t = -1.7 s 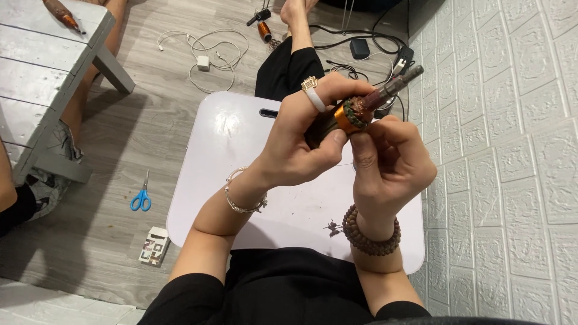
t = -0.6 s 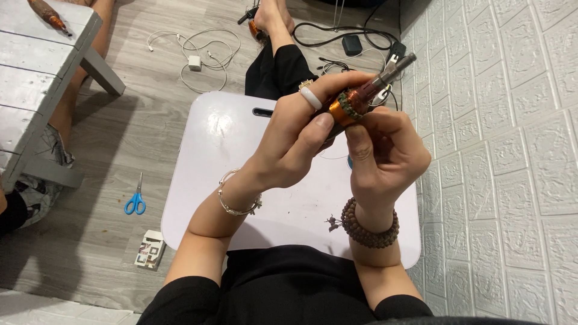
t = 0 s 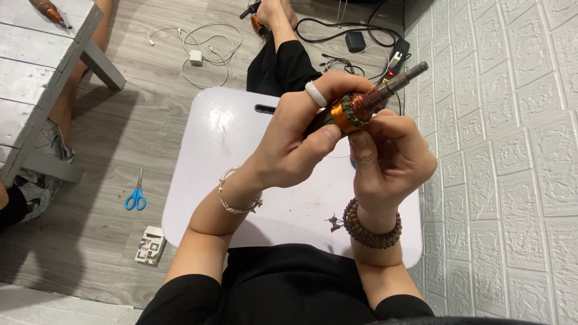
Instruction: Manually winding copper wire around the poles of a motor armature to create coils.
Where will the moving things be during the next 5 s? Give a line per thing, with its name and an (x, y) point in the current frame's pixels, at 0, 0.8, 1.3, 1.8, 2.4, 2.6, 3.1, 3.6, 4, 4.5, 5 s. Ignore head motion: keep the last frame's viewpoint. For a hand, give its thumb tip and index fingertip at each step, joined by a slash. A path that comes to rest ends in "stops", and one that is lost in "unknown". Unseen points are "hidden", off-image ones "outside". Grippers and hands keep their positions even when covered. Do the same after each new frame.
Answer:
motor armature with steel shaft: (352, 111) (355, 111) (366, 107) (358, 115) (359, 117) (355, 120) (361, 117) (370, 109) (358, 116) (367, 109) (356, 108)
left hand: (337, 134)/(370, 89) (348, 134)/(372, 93) (351, 114)/(379, 76) (336, 103)/(363, 88) (342, 135)/(364, 91) (334, 138)/(357, 97) (343, 141)/(368, 92) (353, 131)/(376, 78) (337, 142)/(370, 88) (349, 133)/(380, 81) (339, 129)/(370, 87)
right hand: (354, 131)/(368, 130) (358, 132)/(370, 130) (368, 129)/(377, 126) (359, 136)/(372, 132) (362, 133)/(372, 130) (358, 136)/(368, 133) (363, 135)/(372, 131) (371, 130)/(377, 130) (362, 136)/(370, 133) (367, 129)/(375, 126) (360, 127)/(368, 123)

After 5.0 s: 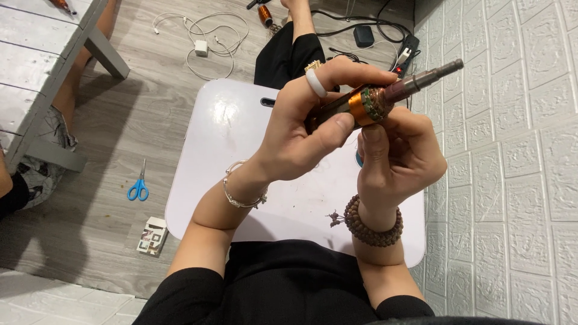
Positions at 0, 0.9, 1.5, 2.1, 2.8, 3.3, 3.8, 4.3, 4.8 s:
motor armature with steel shaft: (368, 105) (381, 108) (373, 106) (369, 108) (371, 104) (375, 102) (363, 92) (340, 66) (294, 44)
left hand: (350, 125)/(385, 83) (359, 125)/(394, 80) (350, 131)/(387, 84) (357, 112)/(384, 81) (354, 106)/(384, 79) (358, 121)/(391, 74) (368, 116)/(382, 64) (342, 86)/(352, 39) (289, 56)/(292, 14)
right hand: (371, 124)/(378, 121) (375, 129)/(386, 125) (370, 123)/(381, 121) (364, 128)/(379, 126) (370, 125)/(380, 119) (374, 121)/(384, 119) (362, 120)/(362, 110) (351, 111)/(344, 110) (328, 121)/(333, 103)

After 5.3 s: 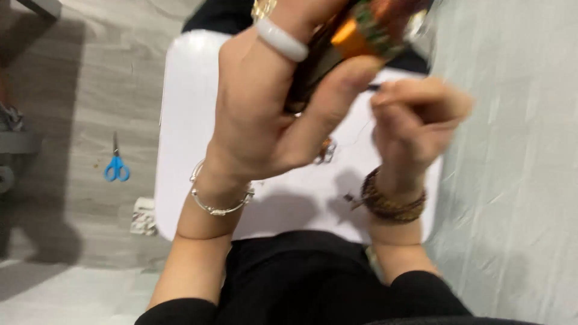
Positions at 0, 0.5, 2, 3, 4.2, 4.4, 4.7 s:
motor armature with steel shaft: (366, 34) (248, 36) (376, 51) (339, 12) outside outside (326, 9)
thin copper wire strand: (363, 132) hidden hidden (344, 58) hidden hidden hidden
left hand: (370, 63)/outside (256, 63)/(245, 4) (385, 73)/(402, 7) (338, 37)/outside (319, 21)/outside (313, 13)/outside (326, 27)/outside
right hand: (390, 105)/(397, 101) (354, 79)/(358, 72) (371, 100)/(379, 79) (347, 76)/(355, 60) (338, 68)/(339, 53) (340, 73)/(341, 64) (351, 54)/(346, 45)

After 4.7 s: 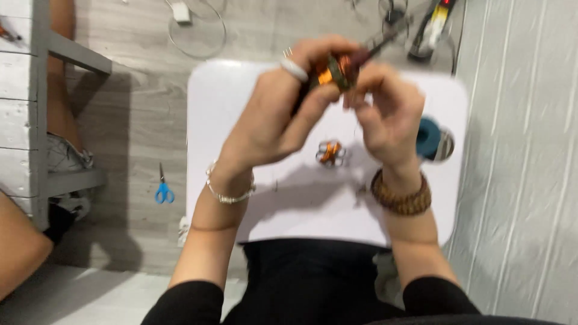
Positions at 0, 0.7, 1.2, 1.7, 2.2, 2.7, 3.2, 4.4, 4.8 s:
motor armature with steel shaft: (334, 72) (313, 86) (260, 81) (212, 92) (170, 100) (310, 71) (333, 74) (355, 88) (345, 91)
thin copper wire strand: hidden (340, 98) (314, 86) (284, 98) (271, 103) hidden hidden hidden hidden
left hand: (333, 86)/(348, 39) (311, 95)/(330, 44) (242, 107)/(258, 24) (183, 128)/(204, 24) (142, 127)/(162, 25) (319, 92)/(326, 33) (344, 95)/(353, 40) (364, 105)/(373, 48) (356, 111)/(362, 48)
right hand: (357, 101)/(353, 91) (367, 96)/(365, 95) (359, 67)/(354, 67) (320, 76)/(314, 75) (306, 91)/(301, 92) (328, 116)/(338, 64) (338, 119)/(332, 77) (349, 101)/(347, 80) (329, 89)/(338, 60)

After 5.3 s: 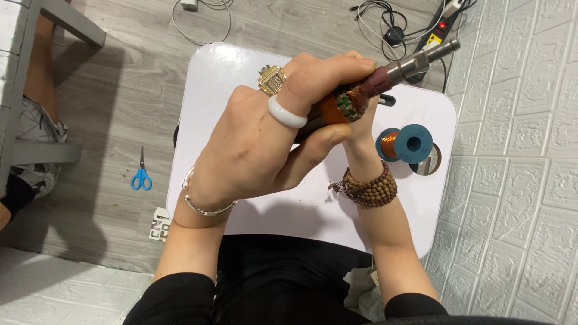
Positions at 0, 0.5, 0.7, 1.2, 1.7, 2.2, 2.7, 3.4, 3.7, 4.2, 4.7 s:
motor armature with steel shaft: (343, 105) (316, 99) (287, 95) (252, 91) (172, 94) (90, 138) (1, 147) outside (142, 66) (316, 91) (327, 64)
flower-shaped metal bobbin with copper wire: (322, 131) (322, 131) (322, 131) (322, 131) (322, 131) (322, 131) (322, 131) (343, 137) (363, 171) hidden hidden
thin copper wire strand: hidden hidden hidden (299, 92) (260, 91) (247, 104) (225, 111) (248, 116) (237, 171) (302, 193) (328, 104)
left hand: (357, 134)/(361, 68) (336, 129)/(330, 58) (313, 119)/(301, 50) (273, 109)/(255, 43) (190, 118)/(153, 31) (95, 168)/(43, 65) (62, 162)/outside outside (170, 79)/(129, 7) (326, 112)/(333, 55) (326, 81)/(343, 33)
right hand: (321, 85)/(325, 73) (320, 75)/(322, 69) (325, 70)/(320, 67) (337, 71)/(338, 80) (326, 71)/(326, 78) (321, 76)/(322, 82) (315, 90)/(313, 92) (338, 128)/(341, 132) (357, 163)/(360, 165) (316, 143)/(309, 106) (345, 116)/(341, 121)

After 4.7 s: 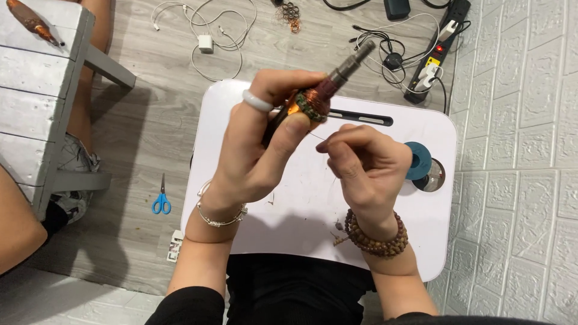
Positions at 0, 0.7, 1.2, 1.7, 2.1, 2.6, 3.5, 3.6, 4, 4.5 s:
motor armature with steel shaft: (307, 107) (324, 134) (328, 131) (324, 138) (325, 140) (332, 123) (337, 159) (336, 158) (339, 147) (337, 147)
thin copper wire strand: (316, 136) (341, 148) (345, 145) (345, 147) (348, 148) (348, 134) (353, 169) (353, 169) (353, 161) (350, 160)
left hand: (307, 120)/(319, 82) (307, 164)/(338, 110) (314, 152)/(343, 106) (308, 154)/(340, 112) (306, 148)/(339, 112) (319, 138)/(341, 89) (321, 176)/(352, 127) (320, 173)/(353, 127) (323, 161)/(354, 108) (324, 173)/(353, 116)
right hand: (332, 147)/(329, 151) (352, 154)/(350, 152) (357, 150)/(358, 147) (353, 151)/(357, 148) (354, 152)/(358, 149) (357, 139)/(358, 137) (362, 166)/(366, 167) (362, 165)/(367, 168) (363, 165)/(369, 161) (359, 163)/(369, 161)

